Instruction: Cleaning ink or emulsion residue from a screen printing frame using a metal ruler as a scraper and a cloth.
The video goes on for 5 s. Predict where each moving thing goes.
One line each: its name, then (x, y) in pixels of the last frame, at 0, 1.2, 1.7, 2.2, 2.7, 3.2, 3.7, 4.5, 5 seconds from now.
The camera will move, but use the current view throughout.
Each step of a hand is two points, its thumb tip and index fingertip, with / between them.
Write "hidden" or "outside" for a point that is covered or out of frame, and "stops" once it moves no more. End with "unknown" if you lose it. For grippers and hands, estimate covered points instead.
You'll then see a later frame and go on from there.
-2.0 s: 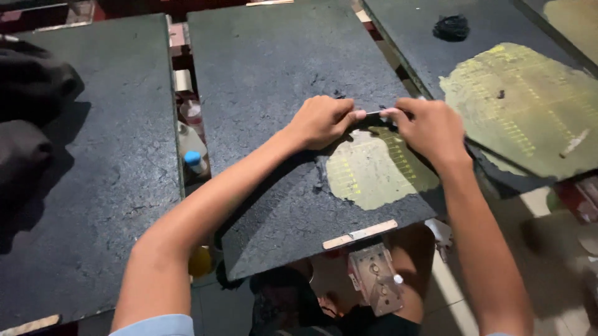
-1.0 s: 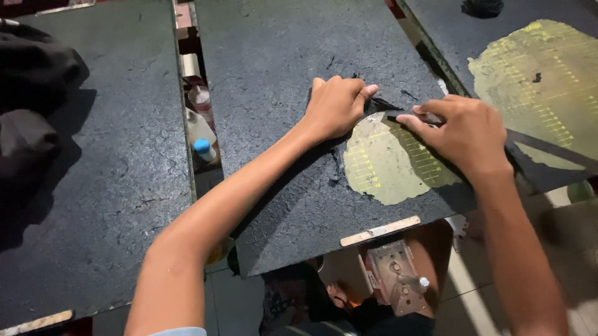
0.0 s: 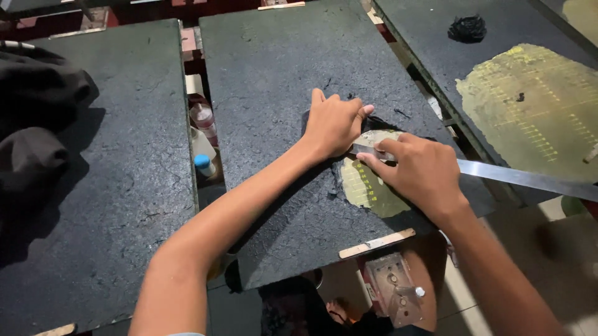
long metal ruler: (481, 170) (472, 150) (479, 147) (473, 138) (485, 145) (482, 153) (474, 144) (484, 153) (479, 154)
right hand: (365, 157)/(378, 151) (381, 138)/(391, 153) (380, 144)/(395, 151) (375, 135)/(389, 144) (384, 135)/(394, 142) (374, 137)/(389, 145) (375, 141)/(373, 139) (368, 154)/(378, 143) (366, 149)/(376, 147)

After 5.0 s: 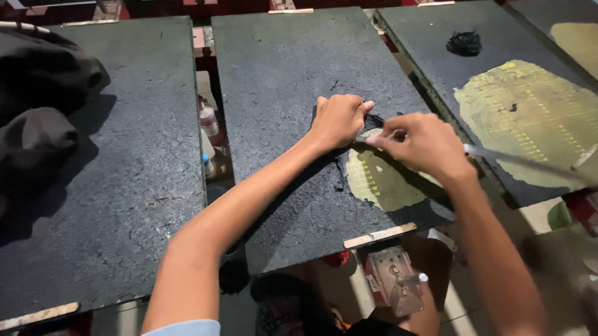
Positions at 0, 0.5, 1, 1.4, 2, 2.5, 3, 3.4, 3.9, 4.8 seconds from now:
long metal ruler: (478, 152) (487, 153) (490, 157) (503, 168) (507, 176) (475, 159) (458, 125) (473, 131) (479, 146) (474, 138)
left hand: (371, 103)/(357, 120) (374, 100)/(358, 121) (404, 130)/(347, 122) (393, 139)/(357, 124) (392, 114)/(360, 126) (390, 111)/(363, 125) (379, 106)/(367, 122) (385, 107)/(367, 119) (380, 106)/(366, 115) (389, 102)/(362, 124)
right hand: (372, 146)/(381, 145) (376, 144)/(390, 143) (418, 120)/(435, 138) (431, 115)/(445, 143) (431, 119)/(440, 149) (394, 148)/(405, 146) (378, 134)/(387, 132) (393, 124)/(406, 127) (398, 126)/(409, 131) (401, 134)/(413, 138)

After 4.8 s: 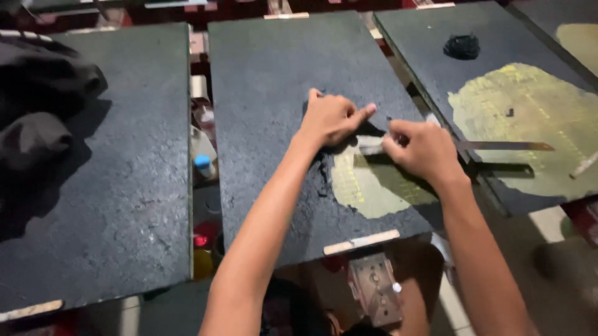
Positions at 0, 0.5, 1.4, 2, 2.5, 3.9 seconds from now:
long metal ruler: (460, 146) (444, 147) (449, 144) (429, 143) (424, 123) (452, 131)
left hand: (373, 109)/(350, 131) (371, 110)/(350, 126) (355, 166)/(313, 153) (337, 152)/(317, 156) (334, 149)/(319, 157) (334, 147)/(319, 153)
right hand: (387, 141)/(400, 145) (373, 140)/(391, 149) (375, 141)/(387, 145) (355, 158)/(368, 158) (352, 151)/(367, 150) (387, 128)/(395, 135)

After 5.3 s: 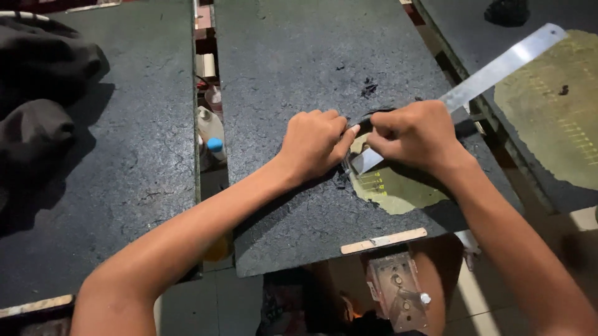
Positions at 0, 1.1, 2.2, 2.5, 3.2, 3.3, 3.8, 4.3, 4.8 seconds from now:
long metal ruler: (460, 96) (475, 113) (500, 112) (498, 113) (458, 113) (460, 114) (461, 108) (471, 102) (482, 109)
left hand: (354, 130)/(337, 137) (359, 132)/(336, 143) (344, 150)/(358, 153) (345, 140)/(350, 145) (353, 128)/(343, 139) (353, 127)/(342, 139) (355, 128)/(344, 138) (362, 141)/(351, 146) (349, 128)/(340, 137)
right hand: (375, 127)/(397, 137) (388, 127)/(410, 134) (397, 103)/(421, 117) (395, 104)/(420, 117) (372, 138)/(388, 133) (371, 137)/(388, 132) (372, 143)/(390, 132) (385, 134)/(387, 113) (372, 146)/(388, 126)

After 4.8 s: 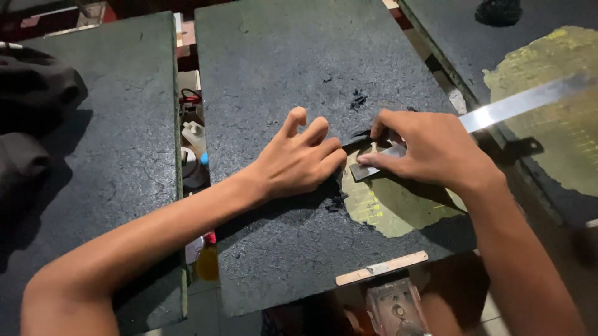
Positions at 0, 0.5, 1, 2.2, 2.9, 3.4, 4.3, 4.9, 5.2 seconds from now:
long metal ruler: (477, 119) (469, 131) (508, 135) (472, 231) (478, 251) (479, 222) (493, 251) (464, 231) (464, 254)
left hand: (335, 146)/(327, 156) (340, 145)/(324, 161) (337, 149)/(334, 162) (322, 178)/(340, 170) (351, 170)/(333, 162) (352, 168)/(332, 163) (349, 166)/(330, 160) (322, 176)/(317, 171) (335, 176)/(318, 166)
right hand: (363, 163)/(378, 140) (369, 147)/(385, 135) (405, 119)/(422, 108) (362, 192)/(377, 182) (359, 190)/(360, 182) (359, 173)/(358, 165) (375, 186)/(370, 177) (361, 173)/(361, 158) (356, 174)/(358, 167)

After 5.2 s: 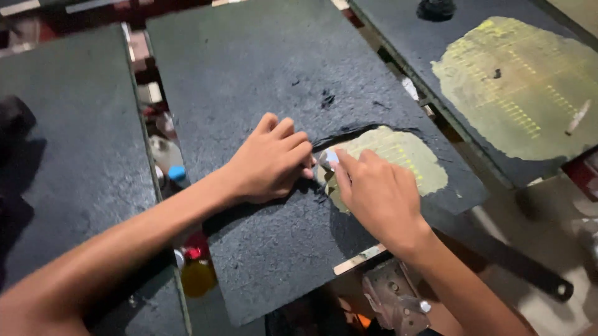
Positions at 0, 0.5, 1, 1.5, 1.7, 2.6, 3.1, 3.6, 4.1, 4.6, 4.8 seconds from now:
long metal ruler: (439, 220) (432, 202) (433, 214) (439, 228) (438, 214) (426, 216) (435, 223) (437, 225) (454, 219) (461, 203) (455, 188)
left hand: (317, 169)/(300, 162) (314, 162)/(297, 156) (311, 162)/(295, 155) (311, 162)/(295, 157) (312, 163)/(296, 158) (319, 186)/(338, 157) (328, 196)/(339, 189) (333, 190)/(327, 182) (332, 185)/(325, 181) (327, 182)/(319, 178) (328, 181)/(319, 179)
right hand: (336, 165)/(337, 157) (338, 152)/(338, 146) (334, 162)/(337, 158) (335, 172)/(332, 165) (339, 156)/(338, 149) (376, 162)/(372, 153) (384, 163)/(392, 145) (387, 163)/(389, 149) (353, 180)/(352, 173) (359, 192)/(357, 187) (351, 173)/(348, 171)

